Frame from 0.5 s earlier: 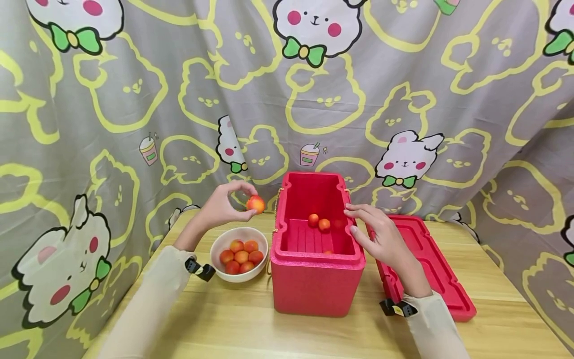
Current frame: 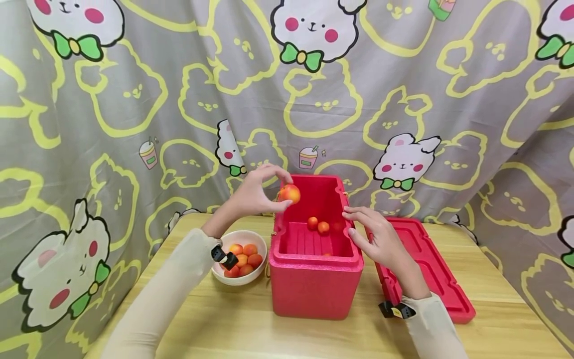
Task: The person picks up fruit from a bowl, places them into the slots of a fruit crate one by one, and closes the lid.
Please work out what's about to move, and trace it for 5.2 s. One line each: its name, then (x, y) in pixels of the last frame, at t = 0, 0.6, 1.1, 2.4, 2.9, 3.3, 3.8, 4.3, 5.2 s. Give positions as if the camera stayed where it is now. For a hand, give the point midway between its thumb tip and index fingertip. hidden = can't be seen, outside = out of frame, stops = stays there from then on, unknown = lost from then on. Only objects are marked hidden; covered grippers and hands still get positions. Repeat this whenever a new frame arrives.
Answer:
orange-red small fruit: (290, 193) (306, 203) (325, 246) stops
left hand: (291, 194) (308, 204) (309, 208) (266, 209) (256, 234) (256, 252) (256, 260) stops

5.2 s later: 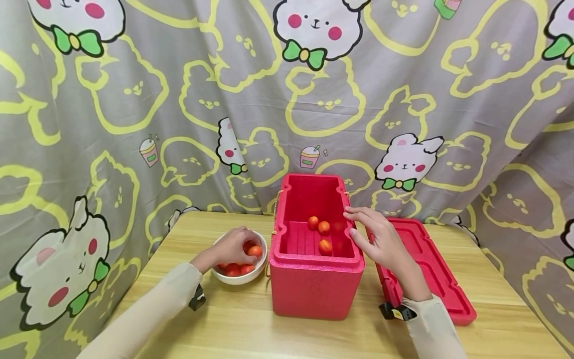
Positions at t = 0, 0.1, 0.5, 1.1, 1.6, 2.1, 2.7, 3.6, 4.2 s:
orange-red small fruit: (255, 251) (255, 249) (251, 241) (247, 217) (262, 193) (286, 189) (305, 204) (311, 245) hidden
left hand: (257, 256) (258, 254) (253, 245) (249, 221) (264, 194) (288, 190) (307, 207) (311, 212) (301, 206)

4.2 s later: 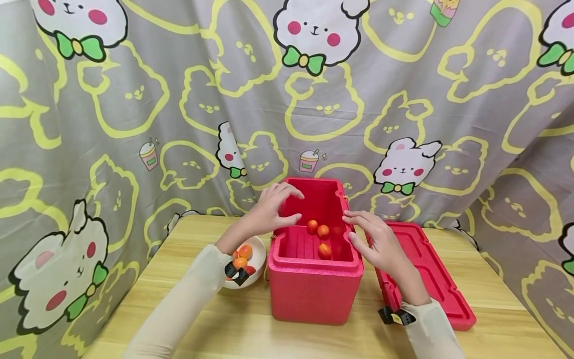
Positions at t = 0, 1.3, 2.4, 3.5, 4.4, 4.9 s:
orange-red small fruit: (245, 252) (245, 252) (247, 250) (250, 246) (249, 208) (264, 194)
left hand: (300, 209) (250, 241) (250, 255) (253, 250) (250, 210) (266, 195)

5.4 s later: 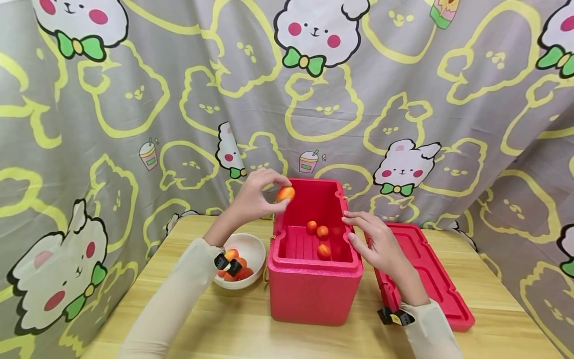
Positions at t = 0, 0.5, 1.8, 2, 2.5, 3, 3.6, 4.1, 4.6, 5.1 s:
orange-red small fruit: (285, 194) (302, 198) (305, 227) stops
left hand: (289, 194) (308, 200) (309, 214) (308, 213) (302, 208) (282, 202) (259, 220) (250, 247) (242, 261) (245, 262)

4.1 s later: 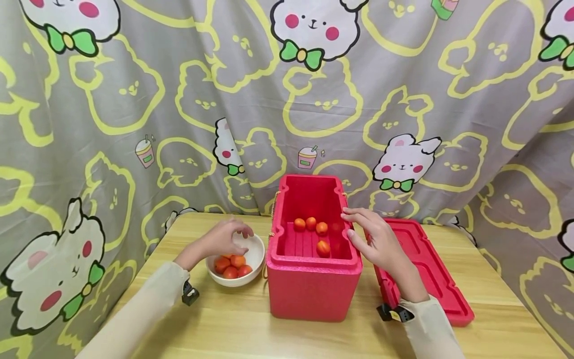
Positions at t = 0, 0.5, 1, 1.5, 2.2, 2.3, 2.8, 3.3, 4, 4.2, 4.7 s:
yellow-orange small fruit: (238, 260) (238, 260) (244, 257) (247, 254) (248, 243) (248, 242) (250, 230) (253, 220) (269, 197) (276, 192) (289, 196)
left hand: (249, 245) (241, 259) (244, 260) (248, 258) (249, 248) (248, 245) (250, 233) (253, 222) (268, 197) (275, 193) (288, 196)

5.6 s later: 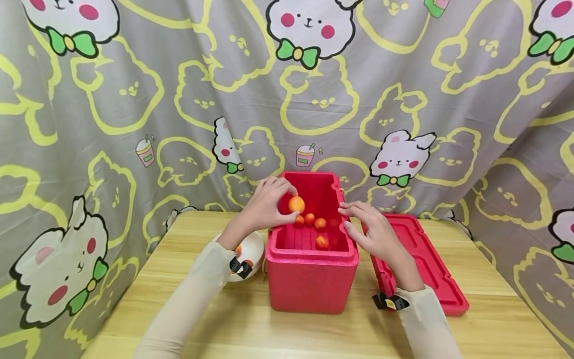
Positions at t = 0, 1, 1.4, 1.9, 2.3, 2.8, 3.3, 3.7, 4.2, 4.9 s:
yellow-orange small fruit: (296, 204) (291, 231) stops
orange-red small fruit: (248, 263) (248, 263) (248, 263) (248, 263) (248, 263) (247, 262) (243, 253) (246, 253) (246, 251) (249, 244)
left hand: (296, 206) (296, 203) (287, 201) (265, 204) (256, 229) (251, 259) (249, 256) (248, 255) (249, 257) (252, 249)

